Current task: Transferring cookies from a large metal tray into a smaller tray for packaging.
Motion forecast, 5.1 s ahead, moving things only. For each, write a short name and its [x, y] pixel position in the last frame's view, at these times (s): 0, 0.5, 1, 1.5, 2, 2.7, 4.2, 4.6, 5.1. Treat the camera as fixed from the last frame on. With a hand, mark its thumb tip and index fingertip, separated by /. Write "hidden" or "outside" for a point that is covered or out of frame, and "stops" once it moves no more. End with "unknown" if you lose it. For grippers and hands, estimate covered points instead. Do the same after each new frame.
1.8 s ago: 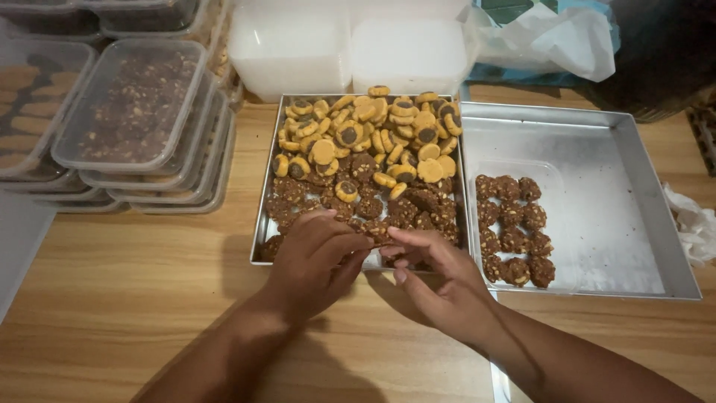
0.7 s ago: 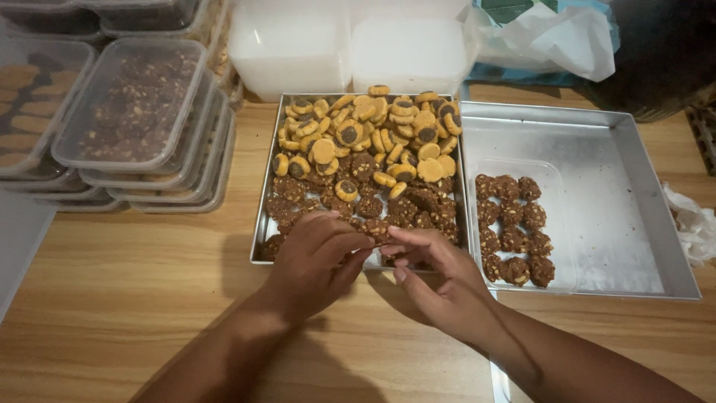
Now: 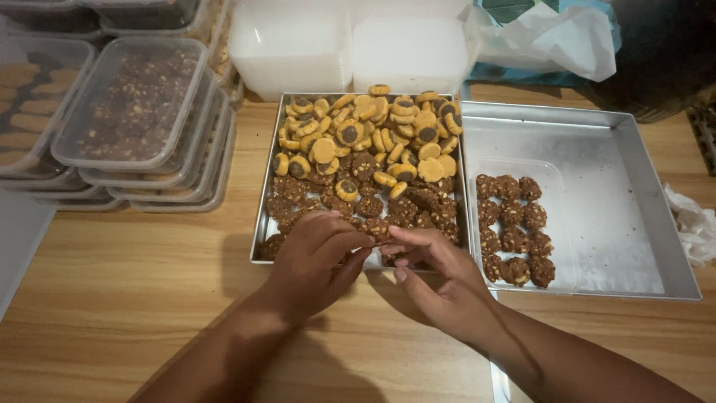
round chocolate nut cookie: [377, 231] [377, 231] [378, 231] [379, 231] [378, 231] [378, 230] [381, 228] [375, 236] [386, 251]
left hand: [368, 247]/[369, 244] [368, 247]/[369, 243] [368, 249]/[368, 242] [369, 250]/[369, 242] [369, 250]/[369, 241] [369, 249]/[368, 241] [366, 248]/[364, 217] [375, 259]/[372, 216] [386, 276]/[383, 234]

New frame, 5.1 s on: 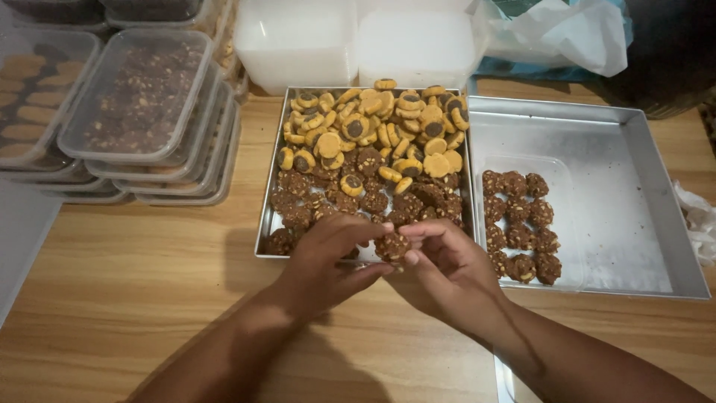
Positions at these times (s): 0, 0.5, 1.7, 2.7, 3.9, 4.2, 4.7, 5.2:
left hand: [390, 272]/[389, 229] [386, 264]/[378, 229] [381, 258]/[370, 230] [384, 264]/[371, 240] [385, 259]/[372, 244] [382, 258]/[371, 242] [385, 263]/[376, 247] [387, 261]/[381, 245]
right hand: [406, 256]/[400, 235] [410, 251]/[411, 235] [409, 254]/[406, 232] [410, 256]/[414, 248] [411, 256]/[399, 239] [408, 258]/[401, 238] [413, 256]/[409, 243] [409, 255]/[411, 238]

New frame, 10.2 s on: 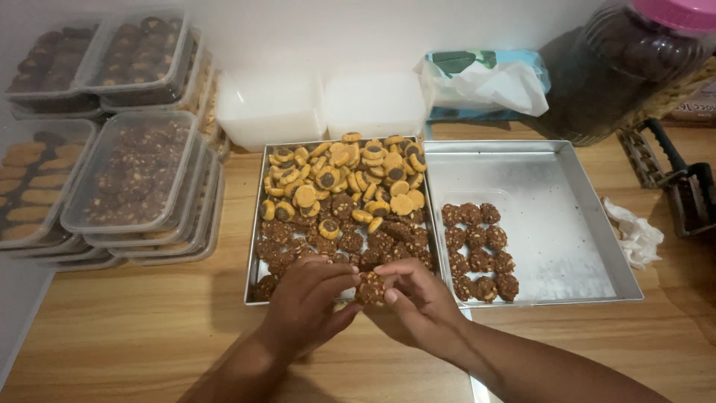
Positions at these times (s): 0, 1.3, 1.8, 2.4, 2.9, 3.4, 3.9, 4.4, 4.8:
left hand: [363, 301]/[356, 280] [357, 308]/[353, 285] [346, 300]/[350, 285] [346, 296]/[350, 283] [359, 308]/[352, 270] [361, 309]/[353, 272] [365, 308]/[355, 275] [366, 309]/[349, 288] [358, 313]/[349, 288]
right hand: [388, 292]/[377, 274] [383, 294]/[378, 292] [377, 303]/[372, 268] [375, 303]/[365, 280] [380, 299]/[370, 276] [379, 301]/[374, 278] [379, 301]/[374, 281] [375, 305]/[368, 278] [374, 301]/[363, 283]

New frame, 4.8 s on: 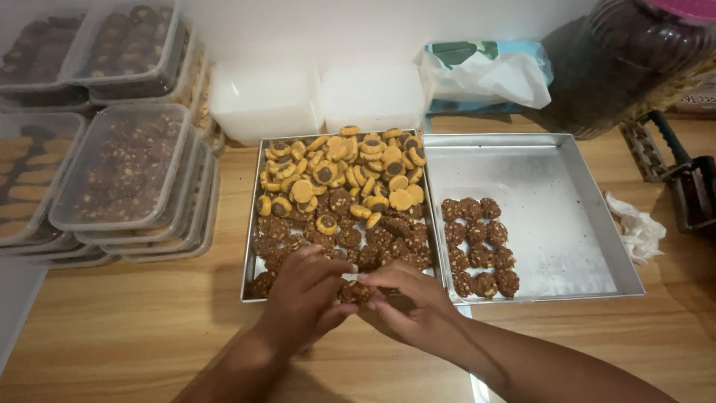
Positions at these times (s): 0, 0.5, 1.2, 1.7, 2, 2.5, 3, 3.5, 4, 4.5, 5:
left hand: [357, 311]/[347, 285] [366, 312]/[347, 267] [354, 294]/[348, 276] [354, 304]/[349, 282] [354, 308]/[351, 276] [354, 305]/[339, 292] [366, 306]/[344, 293] [358, 309]/[335, 291] [356, 310]/[334, 291] [358, 310]/[337, 284] [362, 303]/[340, 278]
right hand: [373, 298]/[361, 280] [372, 301]/[368, 271] [379, 292]/[370, 284] [374, 295]/[363, 272] [371, 301]/[364, 270] [374, 302]/[369, 271] [372, 306]/[372, 278] [377, 295]/[371, 286] [383, 292]/[374, 289] [379, 291]/[375, 293] [377, 293]/[375, 296]

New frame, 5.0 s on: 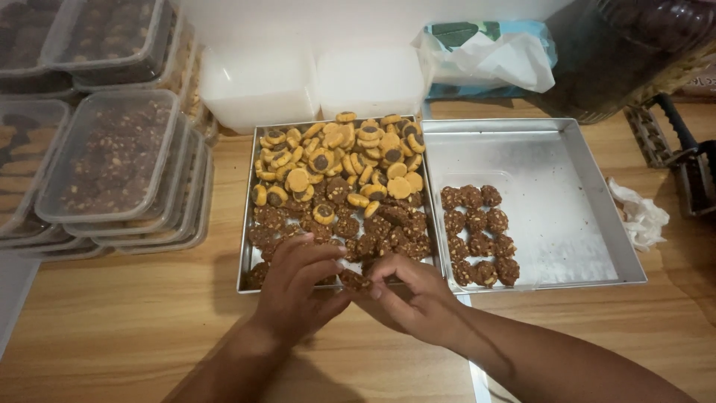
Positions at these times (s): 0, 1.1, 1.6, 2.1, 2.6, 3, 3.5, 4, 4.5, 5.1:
left hand: [360, 294]/[338, 269] [363, 299]/[347, 259] [358, 298]/[349, 255] [353, 295]/[331, 273] [342, 279]/[332, 270] [359, 289]/[341, 258] [354, 280]/[343, 260] stops
right hand: [376, 283]/[374, 287] [368, 296]/[364, 263] [370, 294]/[368, 259] [377, 287]/[367, 263] [374, 286]/[370, 287] [374, 285]/[369, 285] [373, 290]/[366, 288] [371, 289]/[364, 288] stops

